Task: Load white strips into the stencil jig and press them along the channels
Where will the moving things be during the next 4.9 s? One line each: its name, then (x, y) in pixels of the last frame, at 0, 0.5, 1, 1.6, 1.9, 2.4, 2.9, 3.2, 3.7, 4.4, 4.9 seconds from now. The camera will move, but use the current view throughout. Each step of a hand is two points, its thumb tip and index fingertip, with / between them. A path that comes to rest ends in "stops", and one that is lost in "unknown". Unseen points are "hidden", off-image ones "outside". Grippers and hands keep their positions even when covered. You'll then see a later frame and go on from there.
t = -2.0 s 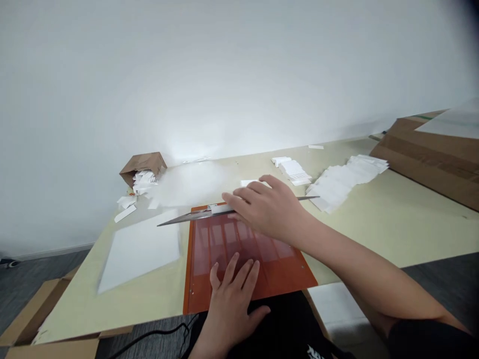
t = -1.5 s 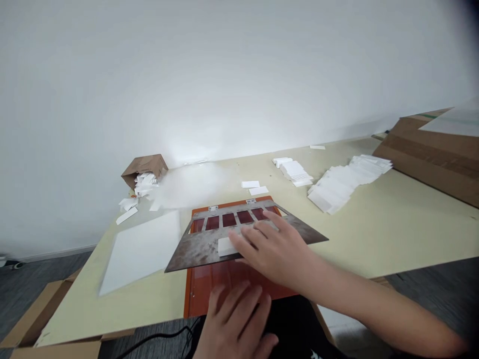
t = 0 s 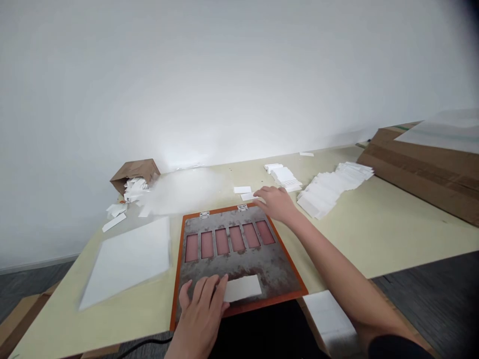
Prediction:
white strip: (249, 196) (248, 196) (242, 190) (241, 190) (243, 187) (210, 216) (209, 218) (210, 217) (207, 217) stops
left hand: (219, 295)/(227, 277) (169, 275)/(168, 254) (117, 205)/(103, 198) (180, 212)/(179, 202) (182, 213)/(180, 202) (196, 219)/(198, 210) (204, 219)/(209, 216) (205, 219)/(209, 218) (201, 219)/(205, 217) (194, 219)/(197, 218) (195, 219)/(197, 217)
right hand: (256, 201)/(255, 199) (255, 196)/(257, 190) (249, 189)/(251, 185) (248, 193)/(250, 188) (250, 190)/(252, 186) (222, 214)/(222, 211) (224, 216)/(220, 215) (224, 215)/(221, 218) (223, 218)/(220, 224) (264, 214)/(265, 210) (266, 224)/(267, 220)

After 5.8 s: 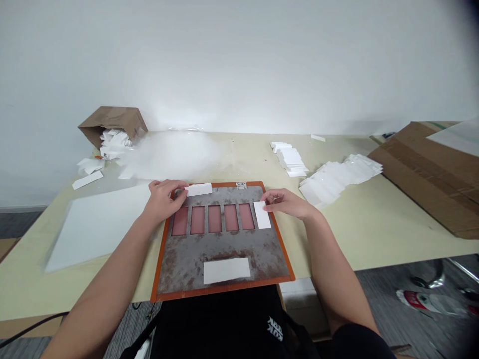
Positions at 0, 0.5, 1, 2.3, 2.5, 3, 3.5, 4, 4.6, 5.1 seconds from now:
white strip: hidden hidden hidden hidden hidden (228, 192) (237, 188) (248, 214) stops
white strip: (199, 189) (200, 189) (201, 189) (203, 190) (204, 191) (203, 188) (203, 188) (203, 189) (208, 194) (209, 196)
left hand: (185, 190)/(187, 189) (185, 190)/(188, 189) (187, 191)/(189, 190) (190, 198)/(197, 191) (191, 193)/(197, 191) (188, 190)/(195, 190) (189, 190)/(194, 190) (189, 190)/(194, 190) (194, 193)/(198, 193) (195, 195)/(199, 194)
right hand: (264, 209)/(263, 205) (263, 210)/(262, 205) (263, 213)/(263, 206) (214, 192)/(212, 195) (220, 187)/(217, 189) (237, 190)/(234, 189) (242, 184)/(241, 181) (250, 206)/(249, 202) stops

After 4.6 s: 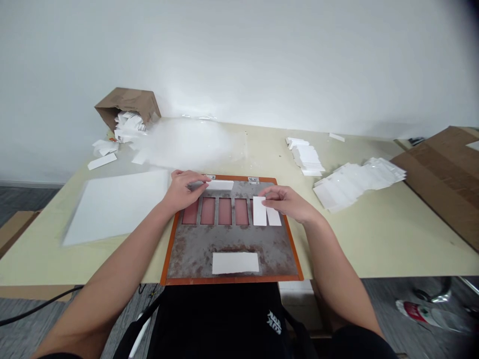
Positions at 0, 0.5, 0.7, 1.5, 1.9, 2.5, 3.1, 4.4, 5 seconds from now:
white strip: hidden hidden hidden hidden hidden hidden (233, 181) (251, 182) (245, 207)
white strip: (220, 184) (220, 187) (221, 187) (221, 186) (218, 184) (210, 188) (218, 187) (209, 182) (207, 180)
left hand: (207, 182)/(209, 183) (207, 185)/(210, 184) (207, 185)/(210, 184) (206, 185)/(210, 185) (206, 190)/(210, 186) (201, 188)/(209, 186) (205, 187)/(210, 185) (201, 178)/(210, 176) (199, 174)/(206, 174)
right hand: (261, 202)/(259, 199) (260, 202)/(257, 199) (260, 202)/(257, 199) (258, 203)/(257, 200) (231, 192)/(221, 189) (217, 188)/(216, 191) (237, 178)/(235, 173) (262, 180)/(258, 179) (250, 195)/(250, 195)

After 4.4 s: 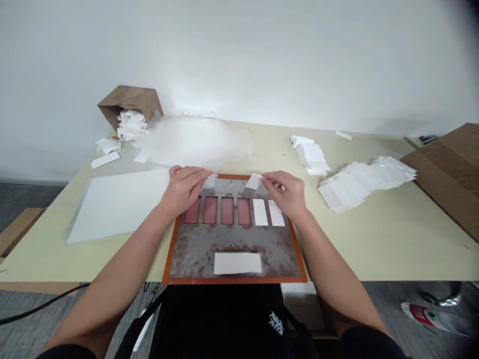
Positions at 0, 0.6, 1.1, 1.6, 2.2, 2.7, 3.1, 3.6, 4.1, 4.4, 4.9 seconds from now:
white strip: (254, 182) (247, 207) (245, 210) stops
white strip: (210, 181) (209, 179) (221, 202) (226, 207) (230, 208) stops
left hand: (203, 177)/(211, 175) (200, 173)/(208, 173) (220, 190)/(223, 190) (225, 193)/(228, 194) (227, 194)/(230, 196) stops
right hand: (265, 180)/(261, 178) (252, 195)/(253, 195) (249, 198)/(250, 199) stops

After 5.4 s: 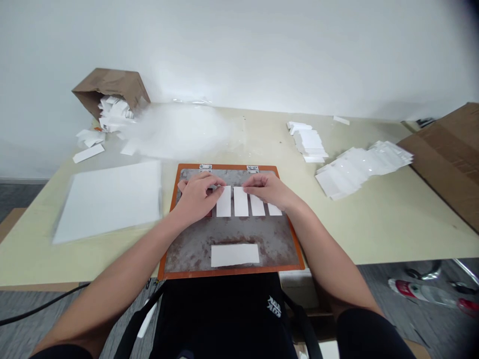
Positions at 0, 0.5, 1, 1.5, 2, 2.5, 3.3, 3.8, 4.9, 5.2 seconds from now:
white strip: hidden hidden hidden hidden hidden hidden hidden (306, 156) (249, 170) (207, 182)
left hand: (222, 186)/(224, 191) (223, 190)/(225, 190) (223, 192)/(224, 191) (224, 193)/(225, 190) (224, 195)/(225, 190) (224, 195)/(224, 190) (207, 180)/(209, 179) (206, 180)/(209, 180) (215, 181)/(218, 176) (202, 173)/(206, 174)
right hand: (244, 190)/(243, 190) (243, 190)/(242, 191) (243, 192)/(241, 191) (242, 193)/(241, 190) (242, 193)/(242, 190) (243, 192)/(242, 190) (320, 159)/(316, 157) (316, 154)/(313, 158) (254, 168)/(260, 168) (208, 180)/(219, 176)

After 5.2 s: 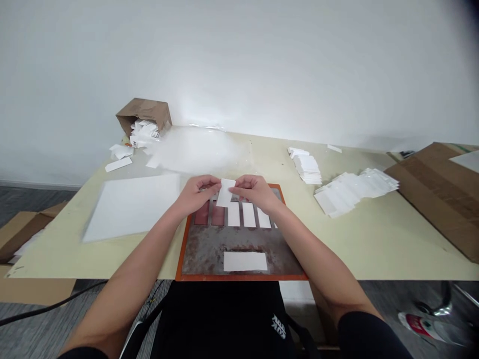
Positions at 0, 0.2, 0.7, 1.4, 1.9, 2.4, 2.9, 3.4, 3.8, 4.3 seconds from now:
white strip: (225, 193) (222, 195) (222, 199) (224, 198) (227, 187) (233, 188) (235, 183) (233, 187) (223, 206) (220, 212)
white strip: hidden hidden hidden hidden hidden (215, 185) (212, 183) (210, 184) (202, 200) (203, 212)
left hand: (222, 185)/(224, 187) (219, 186)/(219, 185) (220, 188)/(220, 188) (222, 187)/(220, 189) (223, 182)/(222, 183) (210, 178)/(212, 178) (208, 177)/(213, 178) (208, 178)/(213, 180) (202, 187)/(203, 188) (206, 198)/(207, 200)
right hand: (228, 191)/(235, 189) (224, 190)/(229, 182) (225, 193)/(228, 187) (228, 192)/(231, 186) (234, 183)/(234, 180) (237, 185)/(238, 183) (243, 183)/(240, 181) (242, 185)/(239, 185) (228, 197)/(230, 196) (224, 202)/(226, 201)

